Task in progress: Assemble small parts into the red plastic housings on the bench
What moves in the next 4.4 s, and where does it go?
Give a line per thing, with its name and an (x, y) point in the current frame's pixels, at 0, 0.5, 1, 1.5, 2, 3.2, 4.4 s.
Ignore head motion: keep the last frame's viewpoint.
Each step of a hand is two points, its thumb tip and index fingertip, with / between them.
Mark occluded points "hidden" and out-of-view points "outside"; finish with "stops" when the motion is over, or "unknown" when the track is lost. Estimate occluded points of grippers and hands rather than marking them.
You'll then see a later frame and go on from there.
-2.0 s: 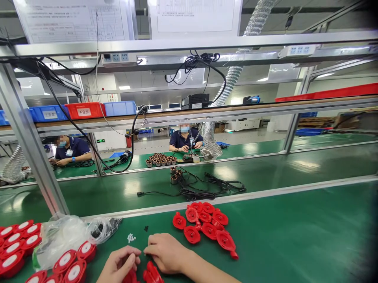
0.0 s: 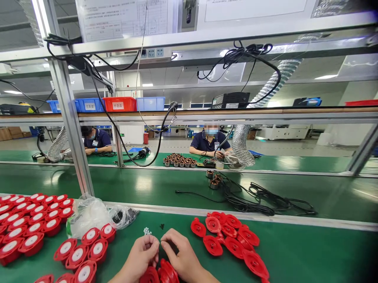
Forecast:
red plastic housing: (168, 273) (168, 273) (168, 273) (168, 273) (168, 273) (168, 273) (158, 250)
left hand: (160, 239)/(157, 249) (159, 240)/(157, 252) (160, 239)/(157, 250) (161, 242)/(157, 253) (161, 242)/(156, 255) (163, 244)/(160, 258) (161, 259)/(164, 245)
right hand: (164, 241)/(163, 249) (162, 244)/(159, 250) (163, 243)/(158, 245) (163, 247)/(158, 250) (163, 249)/(158, 252) (164, 247)/(164, 251) (165, 251)/(164, 259)

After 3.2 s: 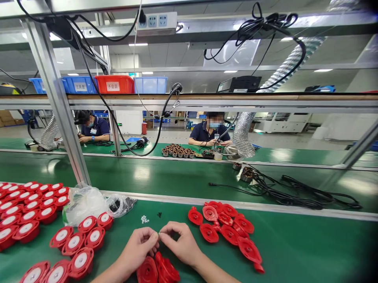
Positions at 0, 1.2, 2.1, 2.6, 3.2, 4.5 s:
red plastic housing: (167, 269) (155, 239) (153, 240) (156, 246) (167, 263) (167, 263)
left hand: (160, 233)/(157, 245) (158, 246)/(161, 233) (157, 245)/(158, 241) (155, 254)/(159, 244) (149, 231)/(153, 229) (139, 220)/(140, 222)
right hand: (161, 235)/(161, 239) (162, 238)/(161, 246) (163, 247)/(167, 260) (161, 253)/(154, 231) (177, 219)/(174, 207) (172, 226)/(168, 229)

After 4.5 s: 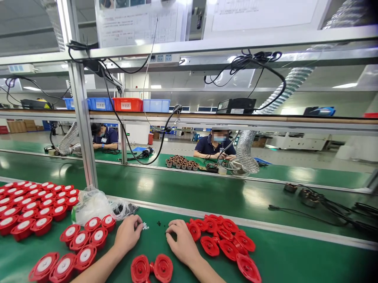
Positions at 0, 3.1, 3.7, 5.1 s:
red plastic housing: (163, 268) (163, 268) (163, 268) (154, 232)
left hand: (140, 225)/(141, 227) (159, 232)/(151, 244) (157, 230)/(151, 245) (154, 234)/(155, 228)
right hand: (171, 233)/(168, 236) (154, 239)/(150, 233) (157, 238)/(153, 235) (160, 234)/(158, 237)

